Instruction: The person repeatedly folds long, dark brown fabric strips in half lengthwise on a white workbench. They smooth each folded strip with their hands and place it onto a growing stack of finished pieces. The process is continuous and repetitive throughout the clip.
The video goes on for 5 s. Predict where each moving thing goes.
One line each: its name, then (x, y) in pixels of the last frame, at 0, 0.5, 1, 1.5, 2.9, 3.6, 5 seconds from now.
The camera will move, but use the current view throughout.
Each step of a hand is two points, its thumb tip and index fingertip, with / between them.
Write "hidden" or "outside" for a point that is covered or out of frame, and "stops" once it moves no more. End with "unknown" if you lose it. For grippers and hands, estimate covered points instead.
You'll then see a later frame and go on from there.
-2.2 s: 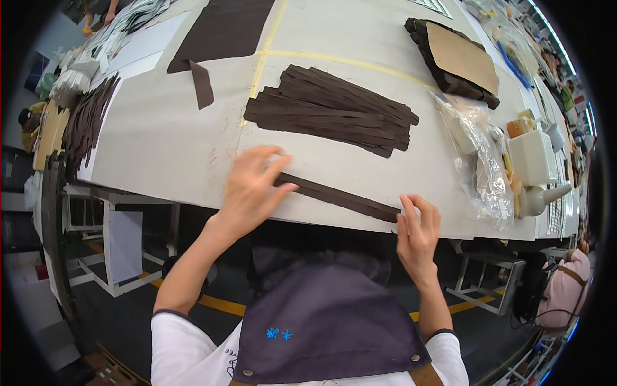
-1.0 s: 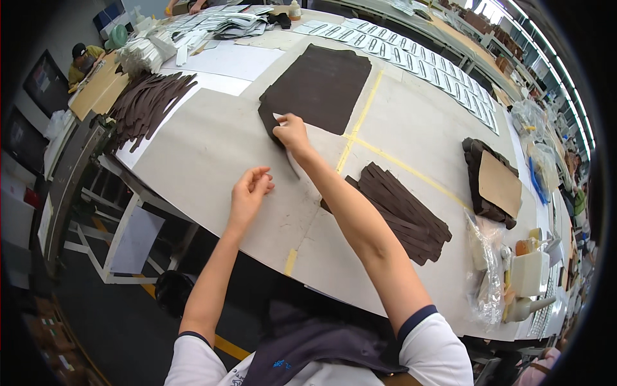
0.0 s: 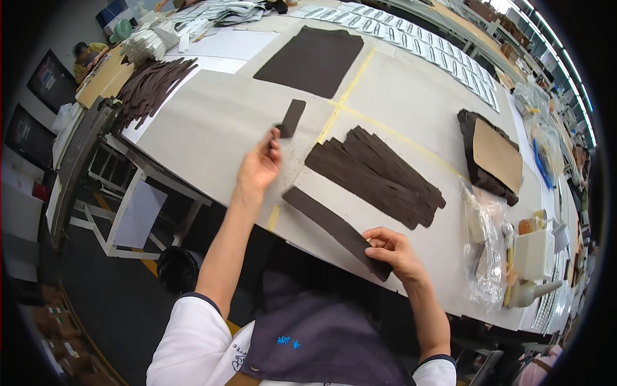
dark brown fabric strip: (337, 229) (362, 245) (370, 250) (363, 243) (364, 244) (367, 243) (387, 257)
left hand: (256, 131)/(267, 128) (330, 223)/(332, 211) (320, 230)/(319, 213) (325, 252)/(325, 223) (320, 251)/(321, 228) (300, 234)/(332, 220) (342, 262)/(376, 255)
right hand: (366, 253)/(362, 239) (382, 255)/(385, 241) (336, 223)/(337, 217) (340, 228)/(334, 216) (336, 238)/(332, 215) (391, 278)/(387, 257) (401, 291)/(404, 273)

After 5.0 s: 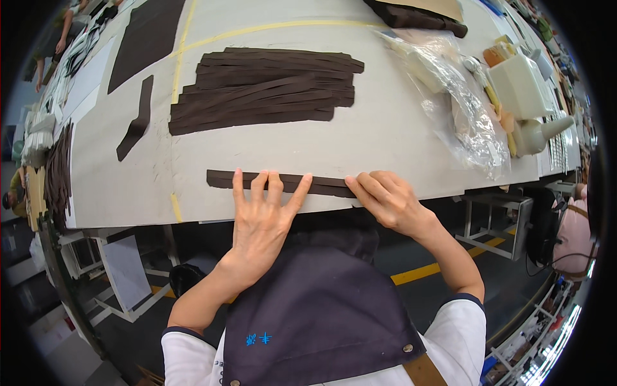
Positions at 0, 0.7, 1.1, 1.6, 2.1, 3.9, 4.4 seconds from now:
dark brown fabric strip: (141, 122) (141, 122) (141, 122) (141, 122) (141, 122) (226, 195) (282, 169)
left hand: (270, 204)/(303, 174) (331, 203)/(350, 177) (330, 203)/(356, 178) (332, 204)/(355, 180) (240, 195)/(257, 167) (213, 205)/(220, 182) (227, 177)/(231, 154)
right hand: (366, 196)/(353, 176) (375, 196)/(367, 178) (384, 199)/(378, 180) (385, 204)/(382, 182) (382, 204)/(372, 180) (286, 180)/(276, 164) (243, 166)/(238, 154)

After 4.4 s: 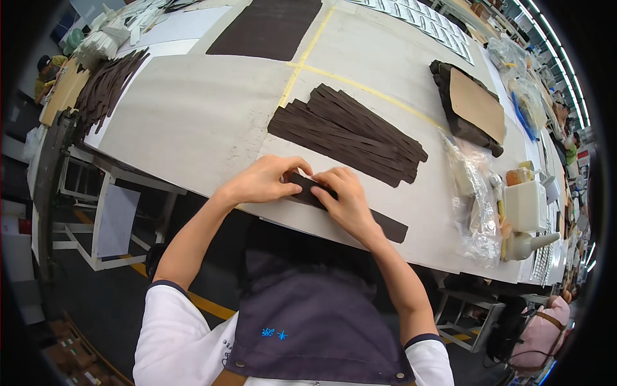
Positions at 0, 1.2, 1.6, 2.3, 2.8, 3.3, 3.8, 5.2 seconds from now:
dark brown fabric strip: (345, 207) (333, 195) (328, 192) (325, 197) (328, 200) (336, 204) (343, 207) (337, 202)
left hand: (296, 192)/(305, 175) (289, 208)/(280, 179) (283, 203)/(280, 174) (261, 195)/(297, 174) (272, 196)/(307, 179) (301, 210)/(333, 190) (326, 219)/(362, 201) (348, 235)/(377, 220)
right hand: (314, 191)/(314, 179) (296, 181)/(285, 165) (309, 192)/(298, 169) (372, 230)/(364, 208) (374, 232)/(367, 210) (382, 237)/(378, 217) (381, 239)/(381, 221) (385, 245)/(391, 221)

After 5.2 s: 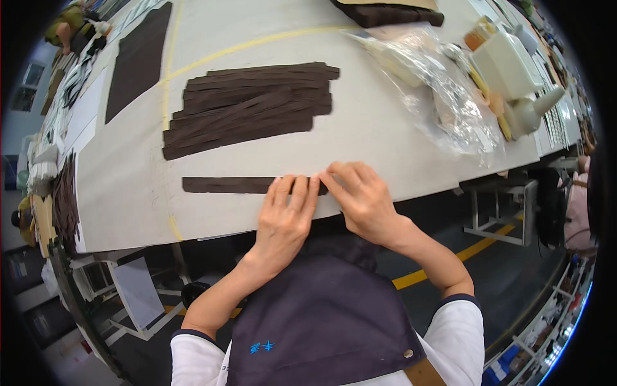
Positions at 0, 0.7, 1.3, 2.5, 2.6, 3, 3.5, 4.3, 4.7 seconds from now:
dark brown fabric strip: (255, 185) (258, 179) (233, 170) hidden hidden hidden hidden hidden hidden
dark brown fabric strip: hidden hidden hidden (147, 91) (147, 89) (165, 134) (283, 185) (282, 181) (277, 184)
left hand: (296, 207)/(315, 177) (166, 188)/(167, 168) (213, 172)/(211, 166) (132, 98)/(130, 98) (135, 95)/(133, 95) (123, 109)/(121, 107) (261, 191)/(261, 169) (202, 193)/(187, 177) (243, 224)/(217, 201)
right hand: (342, 198)/(331, 170) (354, 190)/(332, 169) (271, 173)/(253, 161) (179, 75)/(173, 74) (180, 72)/(174, 72) (213, 133)/(196, 133) (366, 195)/(362, 187) (232, 190)/(220, 178) (222, 190)/(213, 184)

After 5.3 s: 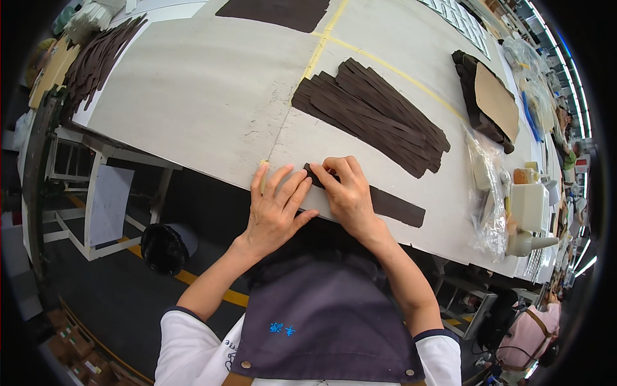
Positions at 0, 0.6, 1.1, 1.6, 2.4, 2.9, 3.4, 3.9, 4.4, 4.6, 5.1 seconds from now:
dark brown fabric strip: (368, 197) (355, 198) (352, 197) (353, 198) (361, 205) (361, 205) (361, 204) (361, 205) (362, 207) (356, 204) (351, 198)
left hand: (315, 212)/(307, 179) (306, 197)/(307, 164) (283, 190)/(318, 167) (294, 193)/(327, 174) (331, 215)/(363, 196) (355, 225)/(384, 208) (377, 232)/(404, 219) (378, 230)/(407, 223) (316, 203)/(347, 185) (263, 163)/(281, 144) (340, 191)/(339, 184)
right hand: (324, 185)/(315, 165) (387, 215)/(377, 194) (398, 226)/(392, 207) (398, 228)/(393, 207) (406, 240)/(406, 222) (405, 238)/(407, 222) (419, 246)/(423, 230) (413, 244)/(418, 228) (410, 249)/(415, 228) (411, 245)/(415, 226) (377, 212)/(376, 194)

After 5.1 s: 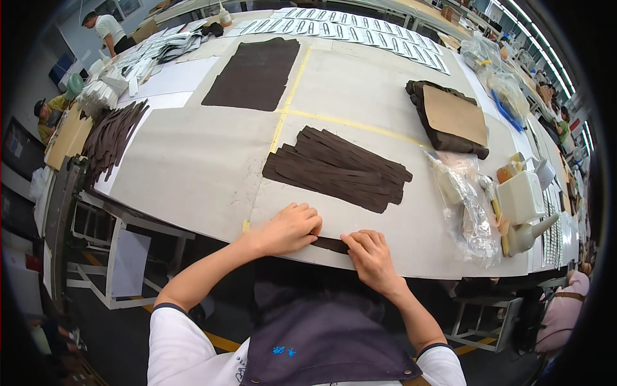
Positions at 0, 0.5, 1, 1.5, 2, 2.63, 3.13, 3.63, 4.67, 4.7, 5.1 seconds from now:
dark brown fabric strip: (326, 243) (325, 169) hidden hidden hidden hidden hidden hidden hidden hidden hidden
dark brown fabric strip: hidden hidden (242, 104) (289, 201) (335, 246) (335, 228) (336, 228) (333, 227) (321, 231) stops
left hand: (315, 239)/(312, 233) (259, 138)/(262, 132) (228, 101)/(225, 99) (224, 111)/(224, 105) (303, 242)/(300, 233) (284, 234)/(281, 216) (300, 246)/(288, 217) (297, 246)/(284, 219) (267, 230)/(285, 207) (267, 231)/(285, 207) (268, 229)/(294, 206)
right hand: (352, 251)/(345, 235) (338, 160)/(334, 153) (277, 115)/(274, 111) (351, 212)/(345, 206) (380, 264)/(380, 251) (297, 213)/(295, 203) (296, 211)/(291, 204) (300, 219)/(288, 205) (363, 251)/(351, 233) stops

